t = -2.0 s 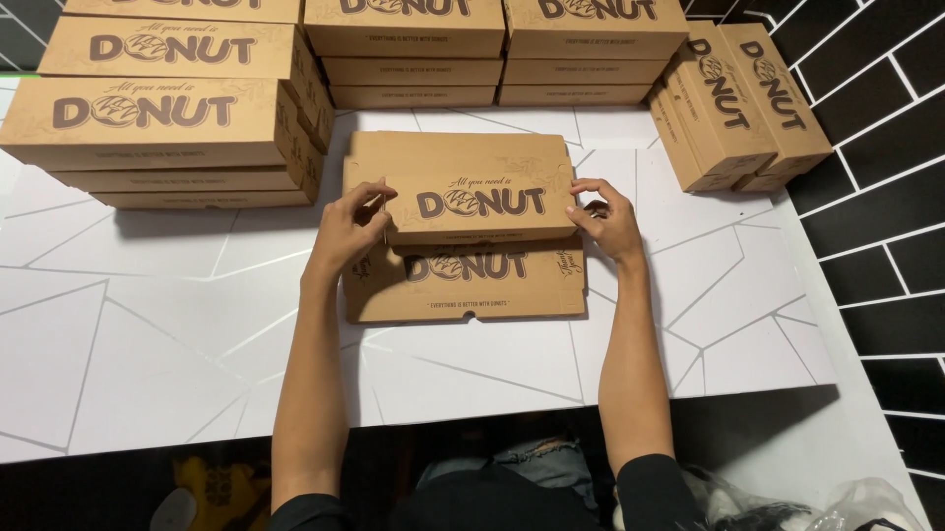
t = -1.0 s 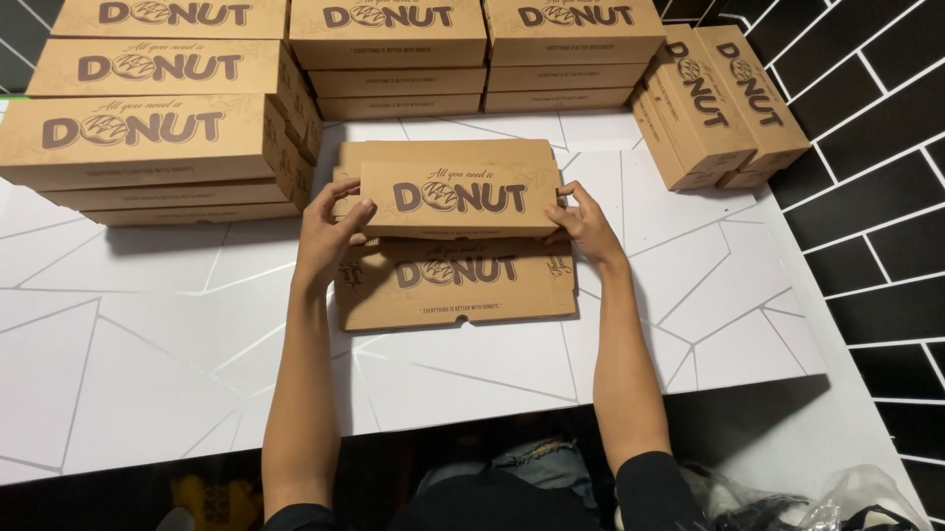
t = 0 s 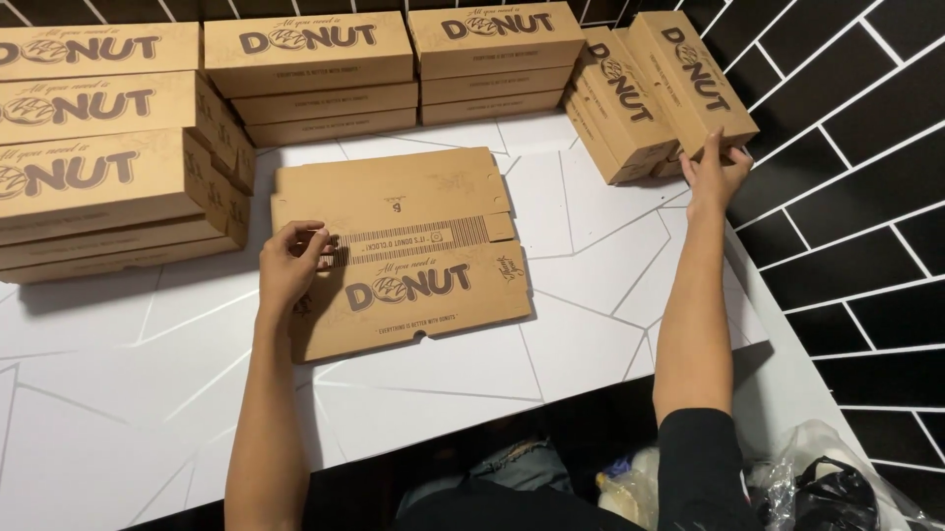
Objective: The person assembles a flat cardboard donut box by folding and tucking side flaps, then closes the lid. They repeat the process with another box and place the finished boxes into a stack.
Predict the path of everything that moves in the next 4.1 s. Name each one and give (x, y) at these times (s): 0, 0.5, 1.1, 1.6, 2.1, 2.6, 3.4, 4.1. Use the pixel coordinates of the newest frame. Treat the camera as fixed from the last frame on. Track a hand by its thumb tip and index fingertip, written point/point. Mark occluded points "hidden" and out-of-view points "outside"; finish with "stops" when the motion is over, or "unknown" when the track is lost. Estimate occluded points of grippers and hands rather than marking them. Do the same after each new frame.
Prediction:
assembled brown donut box: (691, 80) (684, 67) stops
flat cardboard donut box blank: (402, 248) (402, 248) (402, 248) (402, 248) (402, 248) (402, 248) (400, 248) (398, 209)
left hand: (327, 234)/(325, 227) (327, 235)/(323, 228) (326, 234)/(327, 232) (326, 234)/(327, 232) (330, 236)/(326, 230) (337, 240)/(331, 233) (441, 335)/(439, 302) (400, 257)/(402, 244)
right hand: (719, 120)/(727, 144) (685, 123)/(710, 117) (682, 123)/(707, 109) (683, 123)/(705, 110) (655, 127)/(687, 99) (465, 213)/(474, 193) (488, 196)/(490, 189) (544, 179)/(539, 177)

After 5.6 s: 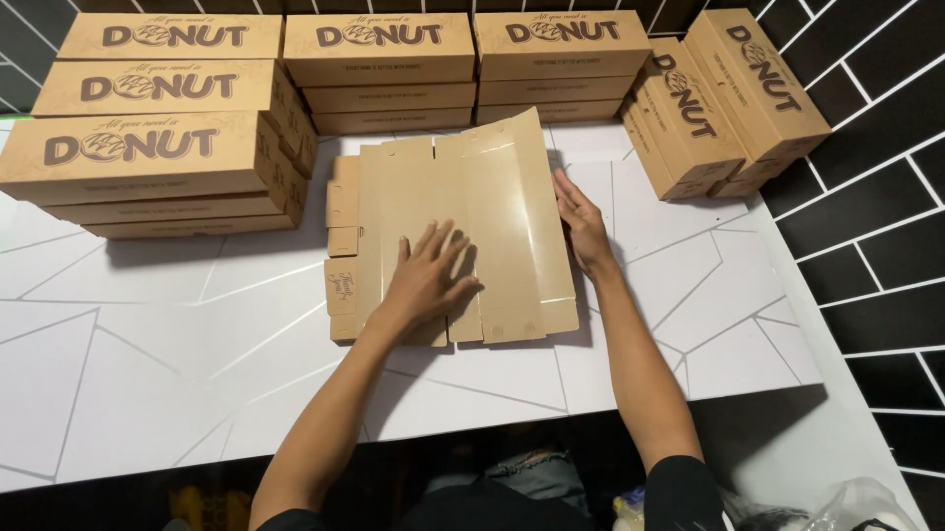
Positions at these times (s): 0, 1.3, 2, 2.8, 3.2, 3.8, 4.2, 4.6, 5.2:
flat cardboard donut box blank: (464, 239) (410, 256) stops
left hand: (477, 281)/(468, 239) (482, 286)/(483, 253) (480, 283)/(479, 252) outside/(624, 518) unknown
right hand: (557, 199)/(559, 170) (484, 187)/(504, 158) (476, 234)/(496, 195) (477, 190)/(497, 166) (477, 190)/(498, 167) (480, 192)/(499, 165) (479, 199)/(499, 174) (475, 278)/(503, 232) (490, 177)/(524, 162)

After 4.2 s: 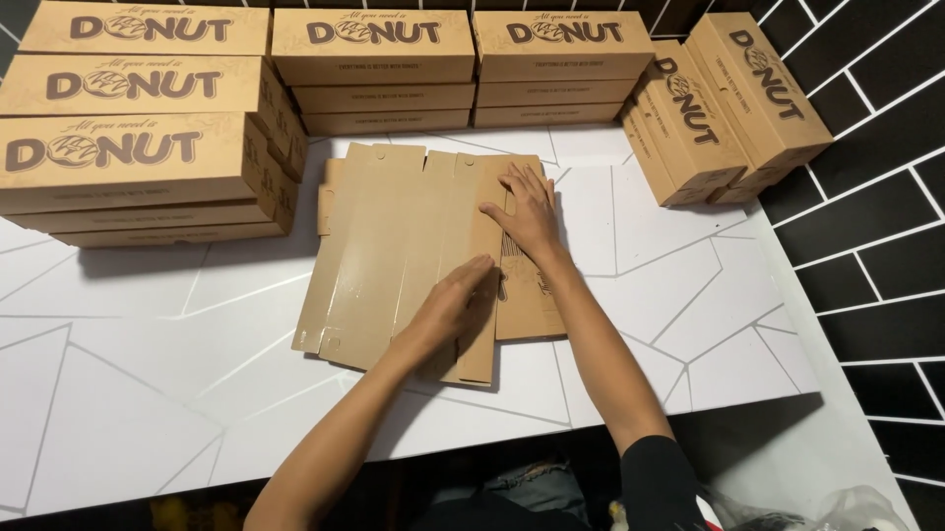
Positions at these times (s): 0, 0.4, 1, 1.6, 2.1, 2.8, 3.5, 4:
left hand: (488, 296)/(494, 259) (487, 297)/(472, 257) (491, 314)/(470, 263) (479, 295)/(477, 264) outside (455, 277)/(451, 250) (469, 292)/(463, 257) (470, 294)/(465, 261)
right hand: (479, 206)/(499, 179) (477, 289)/(505, 240) (490, 182)/(525, 167) (486, 245)/(520, 230) (486, 246)/(521, 227) (486, 246)/(519, 223) (476, 214)/(509, 195) (472, 324)/(510, 296)

